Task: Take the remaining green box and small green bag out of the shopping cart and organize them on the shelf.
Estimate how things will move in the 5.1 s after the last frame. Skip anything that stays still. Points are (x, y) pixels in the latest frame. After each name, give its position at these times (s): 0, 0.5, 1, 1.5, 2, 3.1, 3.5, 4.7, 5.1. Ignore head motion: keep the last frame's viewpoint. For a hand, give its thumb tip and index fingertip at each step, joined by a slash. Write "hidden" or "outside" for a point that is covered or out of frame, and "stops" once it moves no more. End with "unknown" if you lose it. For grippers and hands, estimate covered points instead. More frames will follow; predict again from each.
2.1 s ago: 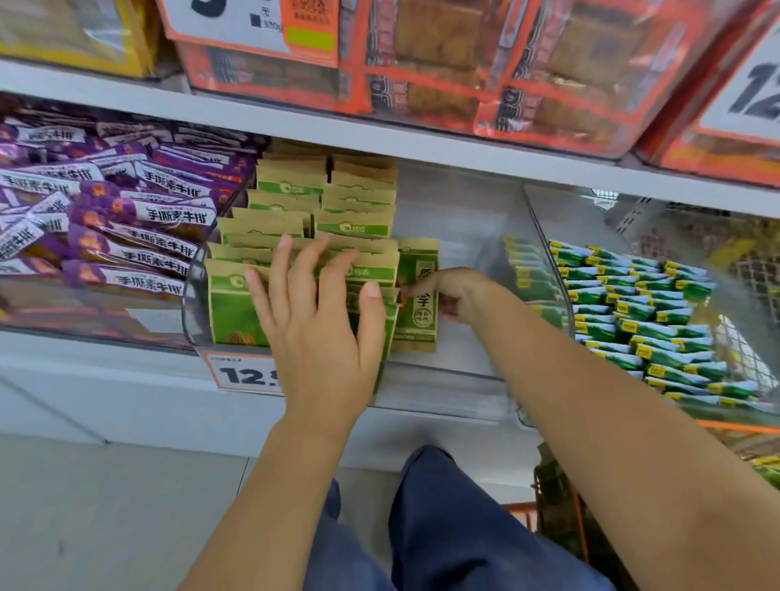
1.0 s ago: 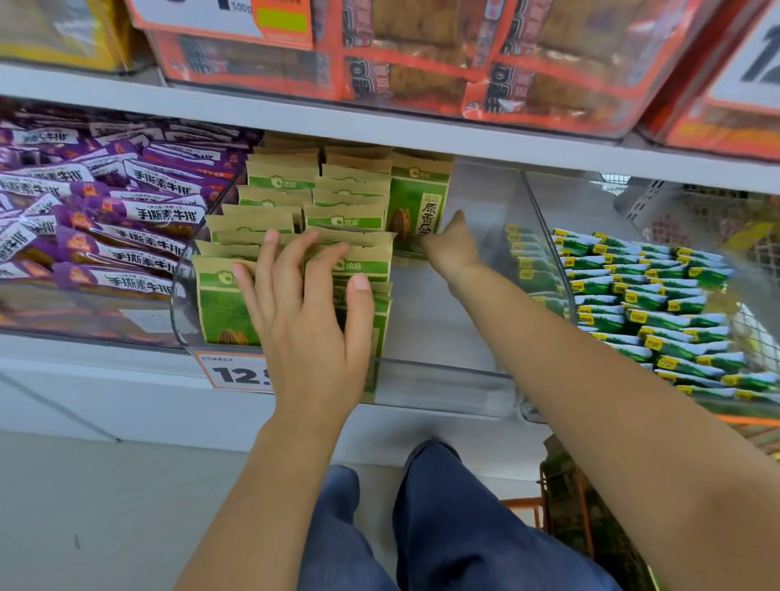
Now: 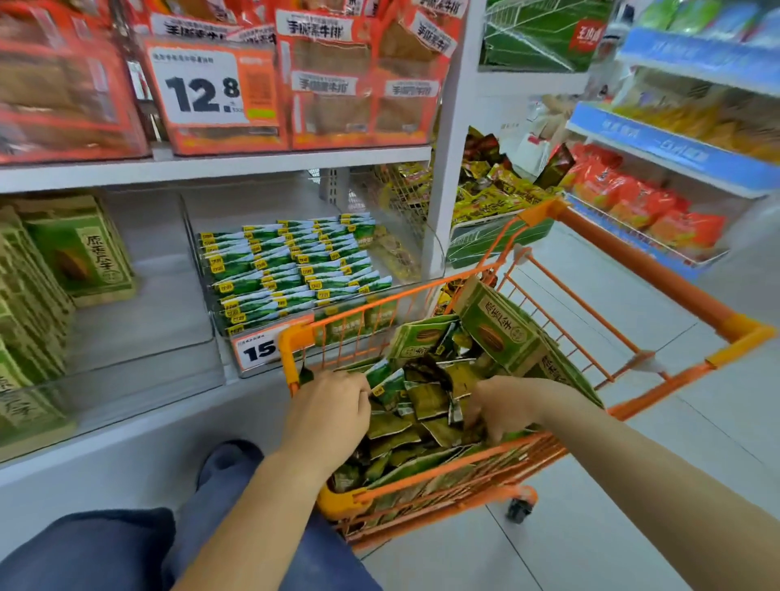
small green pea bag: hidden (415, 371) (370, 221) (370, 226) (379, 231) (368, 231) (368, 231) hidden hidden
small green pea bag: hidden hidden (339, 437) (339, 437) (339, 437) (378, 376) (369, 310) (373, 243) (374, 242)
left hand: (364, 378)/(374, 380) (413, 371)/(409, 351) (380, 236)/(364, 224) (370, 227)/(355, 215) (379, 222)/(373, 208) (389, 350)/(368, 340) (369, 300)/(359, 292) (375, 244)/(361, 233) (388, 251)/(393, 250)
right hand: (489, 437)/(462, 424) (404, 354)/(405, 357) (404, 271)/(408, 265) (407, 279)/(399, 291) (394, 278)/(397, 287) (365, 354)/(373, 353) (371, 309)/(359, 301) (400, 280)/(396, 294) (394, 276)/(412, 288)

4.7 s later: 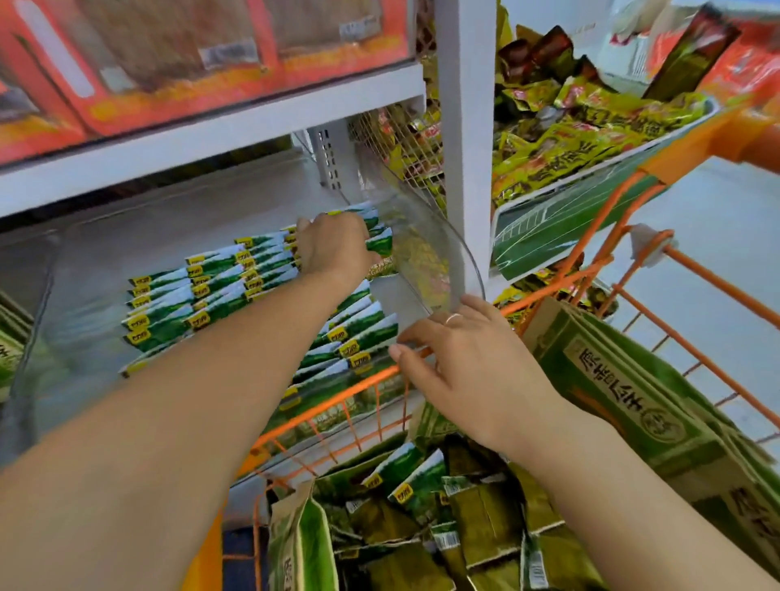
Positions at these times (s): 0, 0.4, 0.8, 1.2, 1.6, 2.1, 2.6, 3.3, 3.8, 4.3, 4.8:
small green pea bag: hidden hidden hidden (487, 483) (367, 425) (356, 388) (350, 366) (384, 247) (384, 266) (373, 272) (373, 272)
left hand: (380, 249)/(359, 235) (360, 293)/(374, 287) (403, 491)/(415, 484) (394, 459)/(405, 441) (315, 407)/(320, 402) (354, 414)/(320, 337) (379, 395)/(349, 348) (391, 248)/(375, 227) (383, 245)/(364, 226) (405, 496)/(403, 496) (413, 488)/(424, 491)
right hand: (392, 342)/(402, 348) (375, 344)/(414, 358) (493, 493)/(521, 450) (471, 498)/(448, 451) (346, 458)/(352, 404) (360, 390)/(351, 386) (372, 384)/(355, 369) (401, 355)/(402, 339) (399, 352)/(397, 332) (415, 404)/(455, 416) (503, 542)/(489, 496)

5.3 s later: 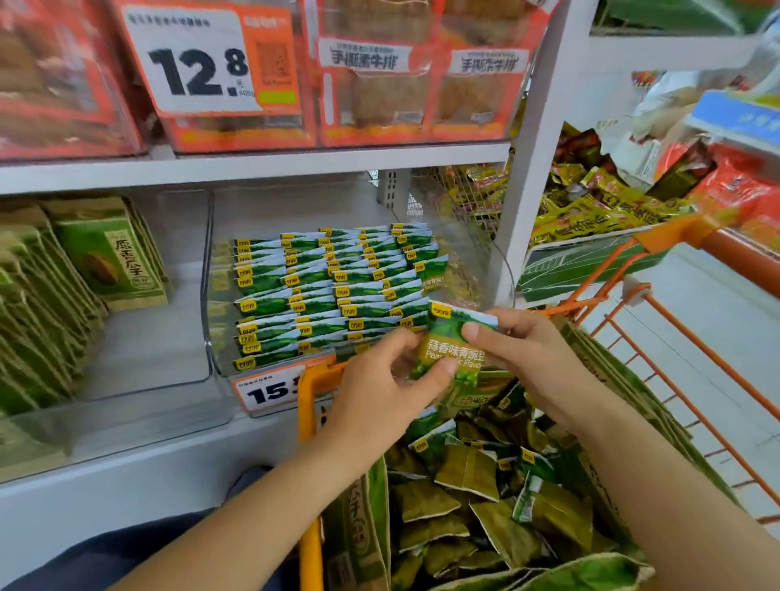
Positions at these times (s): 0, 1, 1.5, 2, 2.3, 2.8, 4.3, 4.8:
small green pea bag: (453, 345) (434, 273) (437, 283) (437, 283) (437, 283) hidden hidden hidden
small green pea bag: hidden hidden hidden (458, 438) (443, 415) (432, 275) (439, 289) (439, 289)
left hand: (456, 361)/(443, 348) (434, 274)/(422, 250) (447, 280)/(459, 273) (435, 404)/(439, 385) (457, 387)/(445, 369) (443, 276)/(431, 263) (427, 411)/(430, 411) (409, 386)/(418, 393)
right hand: (459, 332)/(449, 333) (451, 342)/(449, 321) (436, 407)/(450, 402) (471, 453)/(454, 424) (455, 418)/(440, 403) (475, 330)/(468, 322) (439, 499)/(441, 480) (424, 433)/(446, 448)

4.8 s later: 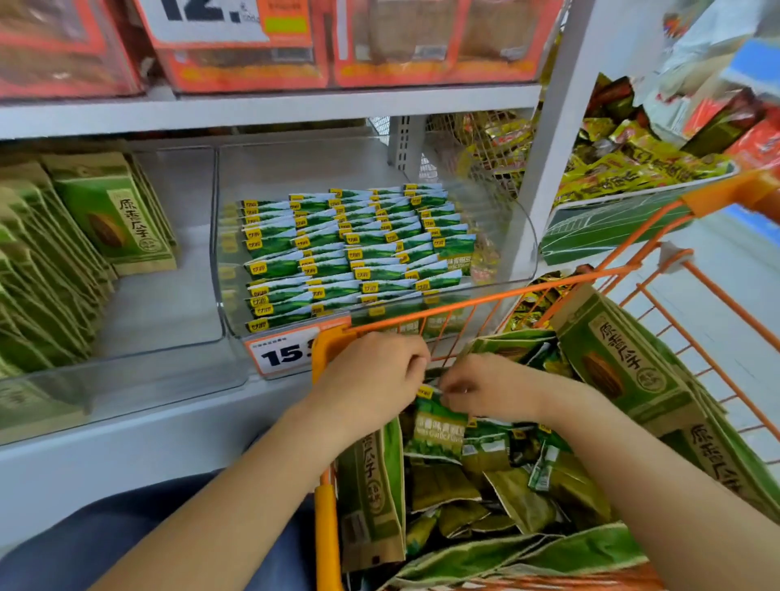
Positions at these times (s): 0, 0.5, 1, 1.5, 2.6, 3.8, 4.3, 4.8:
green sunflower seed pack: (372, 490) (372, 490) (372, 490) (372, 490) (372, 490) (372, 490) (372, 490) (405, 457)
small green pea bag: (439, 425) (469, 333) (457, 227) (462, 261) (469, 261) hidden hidden hidden
small green pea bag: hidden hidden hidden hidden (458, 381) (468, 265) stops
left hand: (426, 350)/(434, 357) (473, 337)/(461, 325) (461, 226)/(441, 208) (451, 259)/(441, 239) (449, 346)/(458, 360) (465, 271)/(443, 255) (432, 388)/(459, 390) (385, 418)/(370, 418)
right hand: (439, 398)/(463, 412) (515, 256)/(496, 298) (520, 261)/(507, 293) (503, 271)/(494, 278) (470, 380)/(463, 371) (498, 299)/(495, 279) (487, 291)/(477, 289) (437, 334)/(429, 348)

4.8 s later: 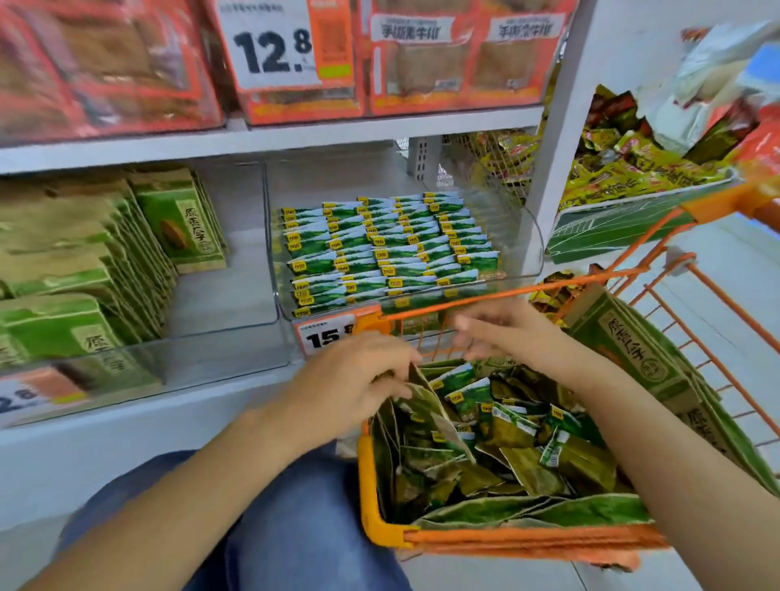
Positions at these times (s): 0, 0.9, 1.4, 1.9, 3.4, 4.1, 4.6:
green sunflower seed pack: (429, 414) (172, 284) (180, 229) (185, 220) (166, 222) stops
green sunflower seed pack: (624, 347) (624, 347) hidden hidden (602, 338) (360, 346) (176, 226)
left hand: (412, 386)/(399, 384) (114, 247)/(114, 215) outside/(1, 258) (2, 257)/(25, 246) (468, 408)/(470, 404) (329, 333)/(326, 319) (66, 335)/(24, 294)
right hand: (455, 318)/(447, 331) (198, 267)/(205, 268) (186, 242)/(201, 223) (191, 236)/(219, 221) (621, 331)/(628, 330) (379, 369)/(379, 345) (177, 244)/(186, 231)

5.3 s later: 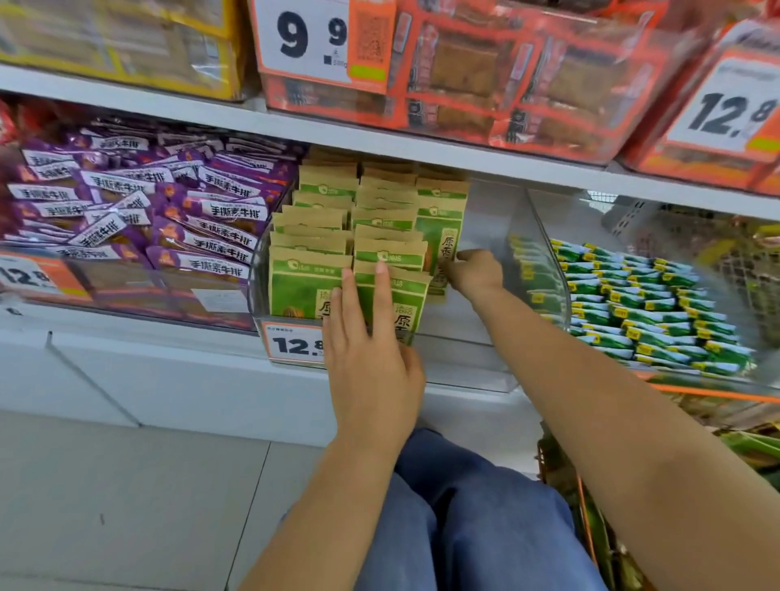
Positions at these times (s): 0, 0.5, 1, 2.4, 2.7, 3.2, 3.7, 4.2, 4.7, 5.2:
green sunflower seed pack: (439, 244) (455, 348) (455, 348) (455, 348) (455, 348) (455, 348) (451, 214) (450, 219) (452, 316) (452, 316)
green sunflower seed pack: outside outside outside (477, 290) (452, 300) (455, 293) (448, 244) (446, 246) (443, 266) (442, 311)
left hand: (395, 346)/(378, 266) (679, 463)/(666, 404) (770, 542)/(734, 502) (407, 295)/(365, 251) (408, 301)/(368, 253) (408, 295)/(374, 250) (407, 296)/(379, 252) (414, 296)/(387, 252) (409, 310)/(383, 256) (407, 309)/(382, 257)
right hand: (439, 255)/(453, 264) (762, 442)/(736, 433) outside (463, 284)/(467, 284) (439, 303)/(447, 308) (431, 313)/(435, 304) (433, 267)/(453, 234) (428, 249)/(463, 226) (421, 276)/(449, 256) (428, 323)/(440, 314)

